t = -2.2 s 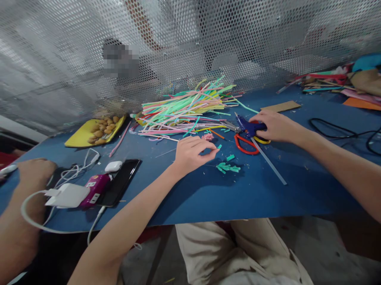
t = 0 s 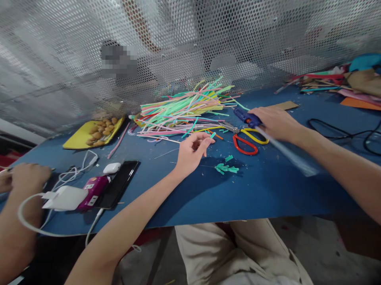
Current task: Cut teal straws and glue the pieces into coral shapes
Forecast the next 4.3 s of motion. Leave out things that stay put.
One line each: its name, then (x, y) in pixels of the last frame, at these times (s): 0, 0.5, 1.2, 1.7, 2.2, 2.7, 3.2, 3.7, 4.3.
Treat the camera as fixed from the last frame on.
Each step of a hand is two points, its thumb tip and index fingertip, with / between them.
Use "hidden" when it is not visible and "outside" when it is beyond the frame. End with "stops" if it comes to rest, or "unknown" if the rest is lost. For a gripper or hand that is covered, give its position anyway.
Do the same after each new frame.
blue hot glue gun: (249, 118) (247, 126) stops
teal straw coral on a wire: (226, 169) (226, 169) (226, 169) (226, 169) (227, 167) (230, 159) (230, 154) (229, 156) (228, 150)
short teal straw piece: (213, 136) (217, 142) (228, 153) (230, 154) (230, 147) (233, 142) (233, 143) (231, 147) (232, 143)
left hand: (211, 140)/(210, 139) (217, 143)/(215, 145) (225, 154)/(223, 154) (219, 158)/(218, 158) (210, 166)/(212, 167) (214, 157)/(215, 156) (213, 153)/(215, 152) (213, 153)/(215, 152) (214, 151)/(216, 148)
right hand: (254, 125)/(250, 118) (237, 135)/(232, 135) (228, 157)/(227, 153) (231, 155)/(230, 156) (237, 148)/(231, 149) (240, 144)/(232, 138) (242, 144)/(234, 145) (240, 151)/(234, 153) (238, 145)/(236, 135)

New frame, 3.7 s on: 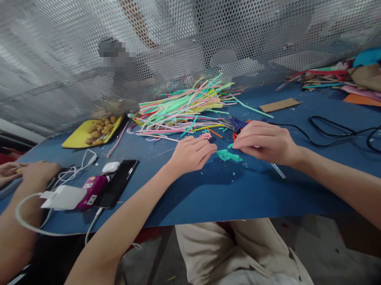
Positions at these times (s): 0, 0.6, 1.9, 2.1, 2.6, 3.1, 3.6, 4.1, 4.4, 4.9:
right hand: (240, 150)/(233, 152) (238, 144)/(236, 133) (235, 154)/(224, 148) (235, 153)/(227, 141) (234, 152)/(233, 135) (234, 152)/(231, 134) (234, 154)/(230, 134) (232, 155)/(228, 135) (232, 153)/(227, 134) (233, 149)/(227, 132)

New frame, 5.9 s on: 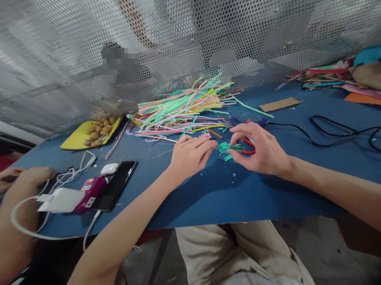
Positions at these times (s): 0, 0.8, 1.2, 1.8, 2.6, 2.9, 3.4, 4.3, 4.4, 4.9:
teal straw coral on a wire: (227, 147) (225, 142) (224, 143) (227, 170) (227, 178) stops
short teal straw piece: (228, 158) (228, 158) (228, 158) (227, 159) (220, 149) (217, 145) (221, 150) (224, 150) stops
left hand: (211, 147)/(215, 146) (210, 145)/(212, 144) (210, 146)/(212, 144) (210, 165)/(210, 170) (225, 152)/(224, 148) (216, 145)/(217, 145) (225, 154)/(215, 148) (223, 153)/(220, 149) (224, 154)/(221, 149) (222, 154)/(221, 152)
right hand: (233, 150)/(231, 135) (235, 145)/(233, 142) (233, 145)/(235, 143) (231, 159)/(231, 159) (226, 150)/(233, 141) (227, 154)/(230, 147) (228, 153)/(223, 152) (229, 149)/(227, 150) (229, 149)/(227, 150) (229, 152)/(229, 152)

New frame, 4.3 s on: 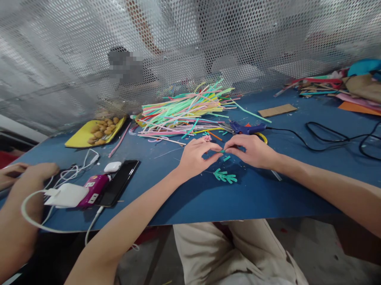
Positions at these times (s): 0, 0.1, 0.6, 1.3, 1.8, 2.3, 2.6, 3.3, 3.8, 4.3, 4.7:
short teal straw piece: (223, 151) (223, 151) (224, 152) (226, 149) (231, 144) (236, 139) (238, 142) (233, 157) (233, 159) (223, 150) (221, 157)
long teal straw: (194, 127) (194, 127) (194, 127) (194, 127) (194, 127) (194, 127) (194, 127) (194, 127) (194, 125) (214, 118) (230, 138)
left hand: (222, 155)/(219, 150) (222, 155)/(220, 151) (221, 155)/(220, 153) (220, 154)/(220, 153) (218, 153)/(219, 150) (206, 137)/(204, 136) (200, 137)/(199, 130) (191, 137)/(190, 133) (187, 136)/(186, 137) (209, 138)/(208, 138) (223, 153)/(224, 155)
right hand: (228, 151)/(226, 152) (228, 151)/(225, 152) (227, 154)/(227, 154) (233, 149)/(233, 150) (241, 143)/(240, 143) (241, 140)/(241, 140) (244, 142)/(243, 142) (240, 155)/(241, 157) (239, 158)/(240, 160) (231, 152)/(231, 152) (231, 157)/(227, 157)

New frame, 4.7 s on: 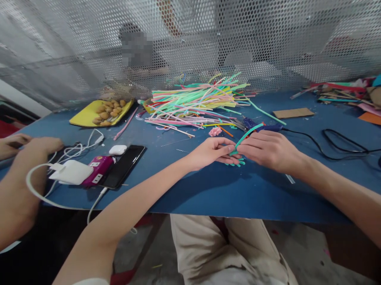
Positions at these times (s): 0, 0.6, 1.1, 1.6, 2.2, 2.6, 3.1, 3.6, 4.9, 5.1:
blue hot glue gun: (258, 126) (258, 126) (258, 126) (259, 128) (278, 121) (285, 120) stops
red and yellow handled scissors: (254, 139) (254, 139) (254, 139) (254, 139) (254, 139) (255, 138) (262, 135) hidden (255, 145) (254, 146)
long teal straw: (247, 134) (247, 132) (242, 117) (225, 107) (225, 109) (220, 107) (215, 105) (215, 103) (235, 119) (237, 117)
left hand: (240, 149)/(237, 151) (242, 156)/(239, 158) (235, 141)/(235, 143) (223, 131)/(225, 133) (222, 132)/(224, 132) (221, 130)/(222, 129) (221, 129)/(222, 131) (218, 128)/(221, 133) (225, 135)/(228, 137) (226, 135)/(229, 138)
right hand: (246, 153)/(240, 153) (240, 147)/(237, 147) (254, 131)/(252, 132) (273, 132)/(262, 125) (288, 124)/(282, 115) (257, 140)/(259, 131) (264, 140)/(268, 129) unknown

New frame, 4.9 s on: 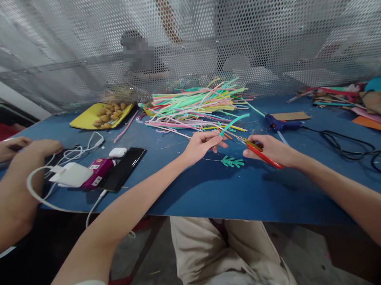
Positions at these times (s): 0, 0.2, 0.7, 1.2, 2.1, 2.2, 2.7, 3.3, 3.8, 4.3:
red and yellow handled scissors: (253, 147) (252, 148) (253, 152) (250, 155) (253, 130) (259, 131) stops
long teal straw: (233, 122) (235, 121) (242, 120) (230, 138) (230, 138) (230, 138) (235, 146) (257, 126) (251, 130) (261, 133)
short teal straw offcut: hidden hidden hidden (225, 137) (214, 127) (216, 127) (219, 129) (223, 134) (221, 133) (231, 143)
left hand: (224, 138)/(227, 140) (225, 138)/(228, 141) (228, 142)/(233, 144) (227, 140)/(231, 145) (218, 130)/(220, 133) (219, 130)/(221, 133) (224, 134)/(227, 135) (228, 138)/(230, 142) (227, 138)/(228, 139) (237, 149)/(235, 154)
right hand: (242, 156)/(250, 152) (241, 158)/(248, 153) (238, 162)/(248, 157) (235, 159)/(253, 158) (250, 136)/(244, 129) (243, 143)/(233, 131) (238, 144)/(236, 146) (247, 131)/(245, 127) (243, 139)/(245, 140) (238, 145)/(238, 142)

